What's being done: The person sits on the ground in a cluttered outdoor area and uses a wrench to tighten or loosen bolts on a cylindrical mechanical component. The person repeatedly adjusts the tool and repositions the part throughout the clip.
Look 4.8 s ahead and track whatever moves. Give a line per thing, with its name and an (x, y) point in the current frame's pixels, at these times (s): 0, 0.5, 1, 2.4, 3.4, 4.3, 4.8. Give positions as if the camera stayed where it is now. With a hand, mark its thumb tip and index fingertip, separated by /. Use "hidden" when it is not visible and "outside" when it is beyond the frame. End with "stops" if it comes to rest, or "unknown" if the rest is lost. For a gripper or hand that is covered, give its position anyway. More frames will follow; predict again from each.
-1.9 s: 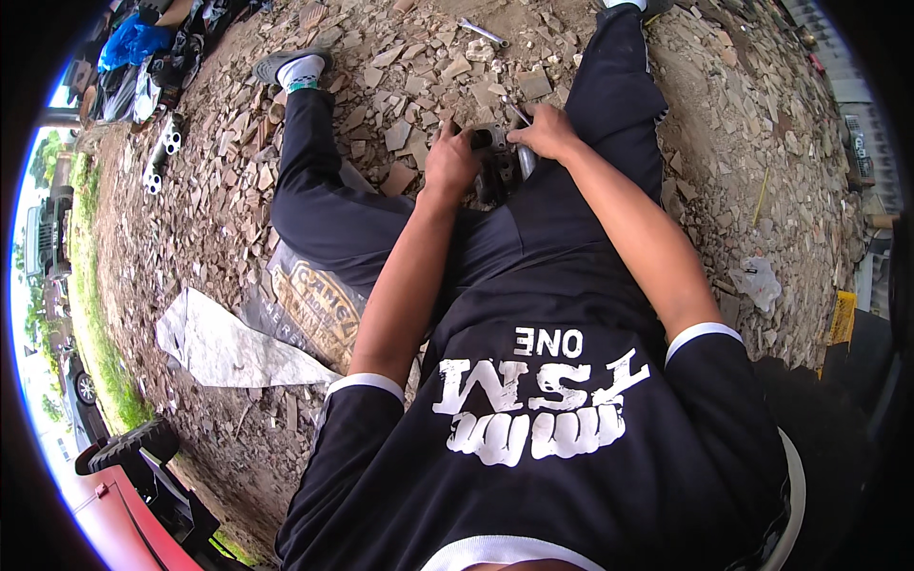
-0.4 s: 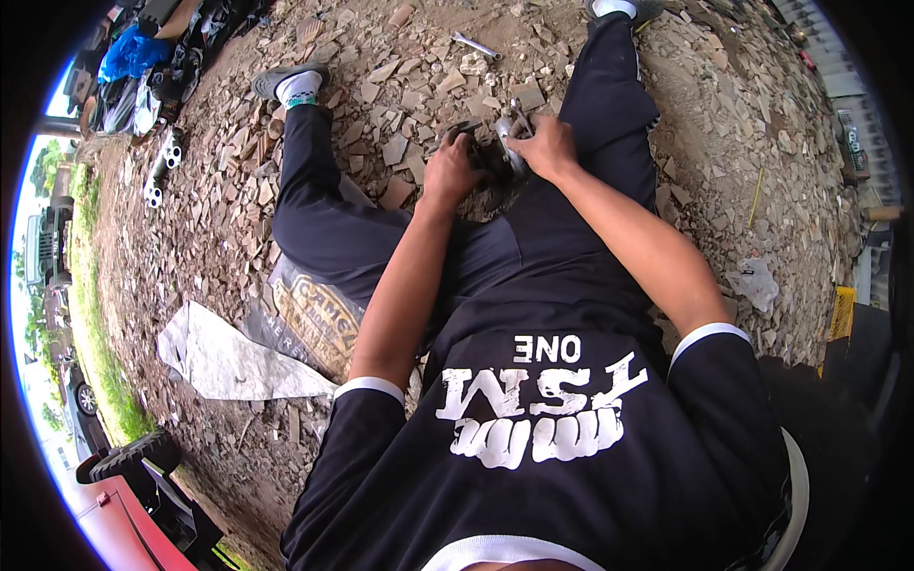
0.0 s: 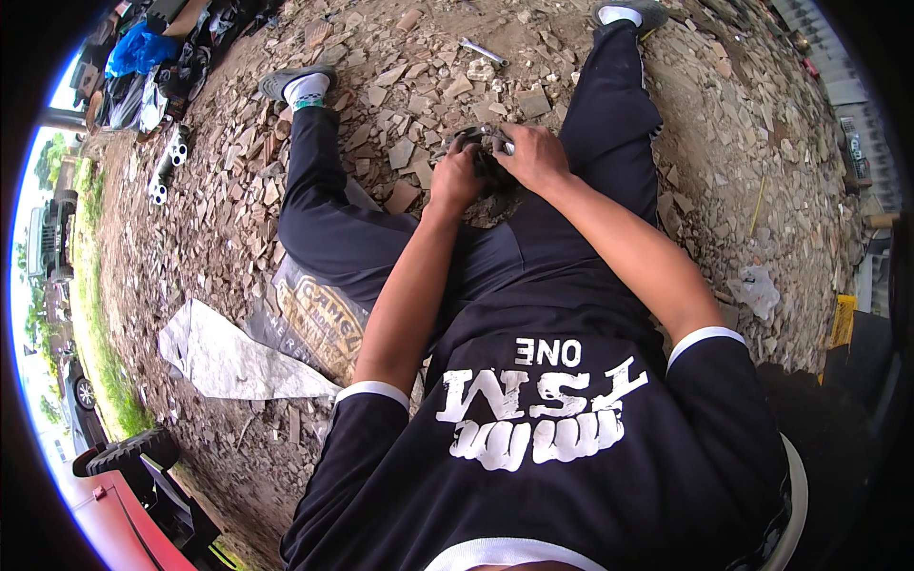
steel wrench: (504, 143) (482, 155) (482, 156) (539, 114) (489, 157) stops
left hand: (490, 176)/(480, 147) (482, 165)/(477, 156) (476, 167)/(468, 162) (494, 182)/(480, 141) (485, 178)/(457, 132) (491, 177)/(476, 144) (480, 170)/(480, 145)
right hand: (502, 149)/(506, 138) (501, 163)/(491, 148) (502, 156)/(491, 149) (518, 119)/(519, 124) (501, 152)/(497, 150) (497, 150)/(494, 151) (501, 160)/(495, 150)

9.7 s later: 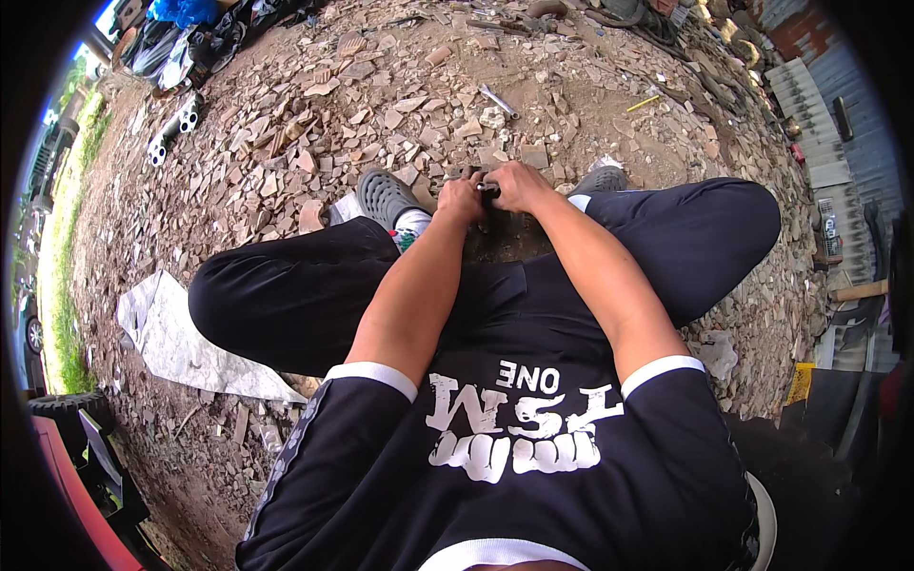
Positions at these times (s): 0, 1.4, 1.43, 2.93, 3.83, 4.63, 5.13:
steel wrench: (488, 187) (485, 193) (484, 195) (485, 188) (488, 187) (503, 150) (510, 165)
right hand: (499, 201)/(487, 183) (502, 199)/(497, 190) (502, 199)/(498, 191) (495, 199)/(493, 185) (499, 199)/(493, 186) (486, 147)/(503, 155) (492, 171)/(499, 171)

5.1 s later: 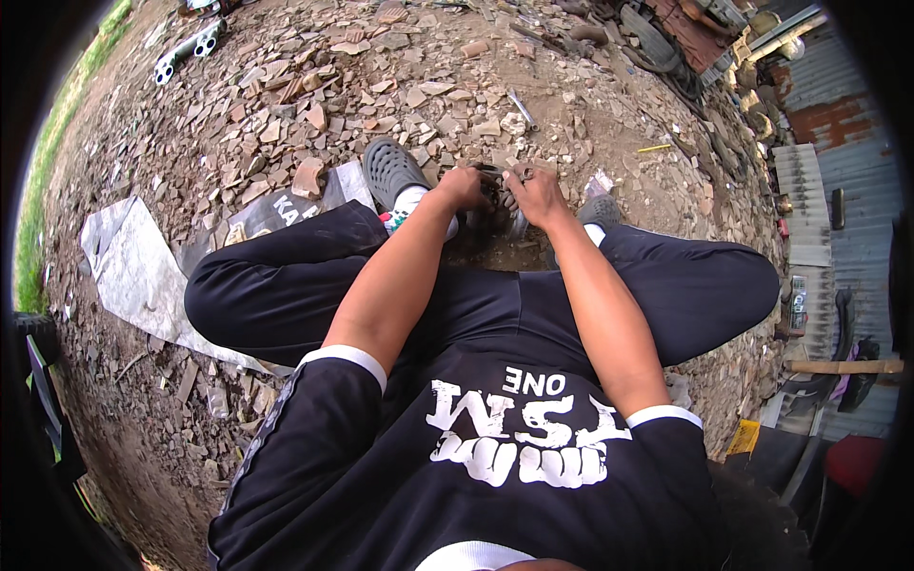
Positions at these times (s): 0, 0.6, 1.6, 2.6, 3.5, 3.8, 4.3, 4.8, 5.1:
steel wrench: (524, 173) (507, 203) (513, 172) (495, 181) (512, 184) (512, 193) (503, 225) (504, 227) (514, 197)
left hand: (488, 212)/(489, 184) (487, 203)/(491, 184) (484, 212)/(481, 183) (478, 194)/(488, 181) (486, 210)/(489, 182) stops
right hand: (505, 175)/(511, 176) (496, 200)/(504, 195) (493, 173)/(509, 172) (481, 194)/(491, 193) (500, 192)/(506, 182) (501, 202)/(502, 189) (513, 218)/(497, 212) (507, 219)/(500, 215) (500, 203)/(503, 195)

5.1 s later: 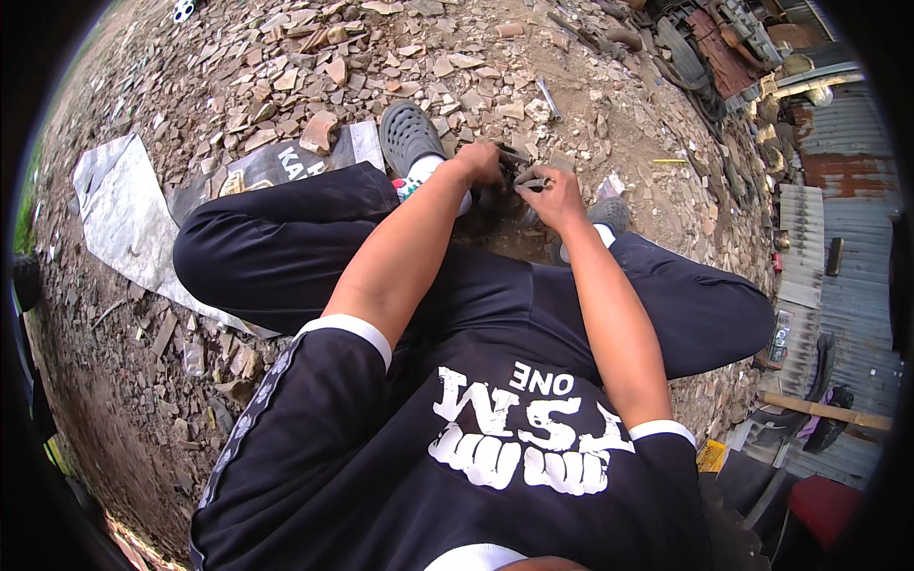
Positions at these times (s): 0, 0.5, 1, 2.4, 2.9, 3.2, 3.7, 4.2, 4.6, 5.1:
steel wrench: (534, 184) (552, 137) (536, 171) (534, 180) (532, 151) (536, 148) (527, 189) (545, 143) (543, 156) (534, 187)
right hand: (519, 187)/(523, 181) (537, 140)/(546, 152) (523, 179)/(530, 172) (520, 188)/(526, 176) (525, 153)/(540, 156) (525, 155)/(538, 156) (518, 193)/(524, 180) (528, 152)/(542, 154) (531, 163)/(543, 157) (525, 192)/(530, 179)

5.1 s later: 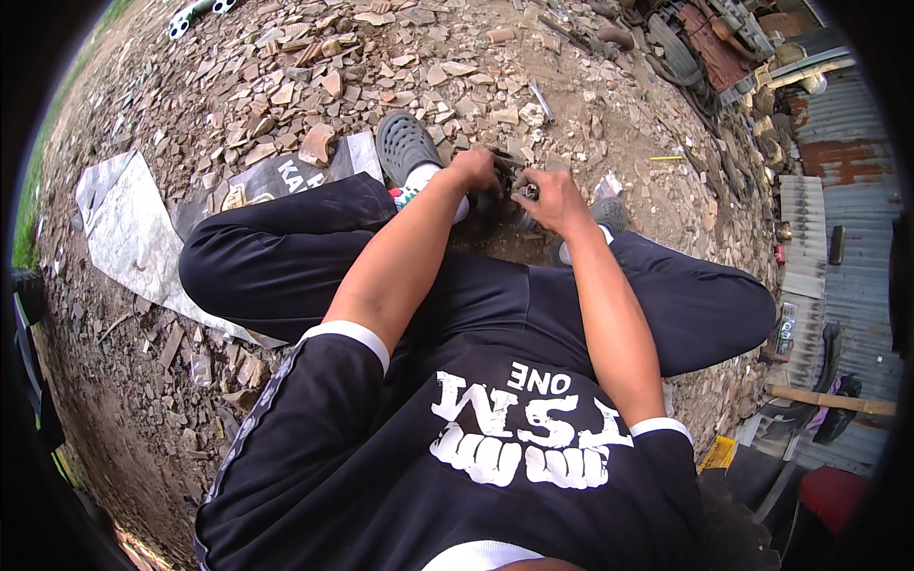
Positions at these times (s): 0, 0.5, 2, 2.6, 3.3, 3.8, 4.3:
steel wrench: (528, 190) (522, 201) (545, 155) (516, 187) (527, 174) (516, 202) (533, 188)
right hand: (519, 196)/(524, 183) (518, 203)/(518, 192) (532, 154)/(536, 153) (508, 186)/(506, 180) (516, 180)/(520, 173) (515, 202)/(511, 197) (524, 195)/(523, 187)

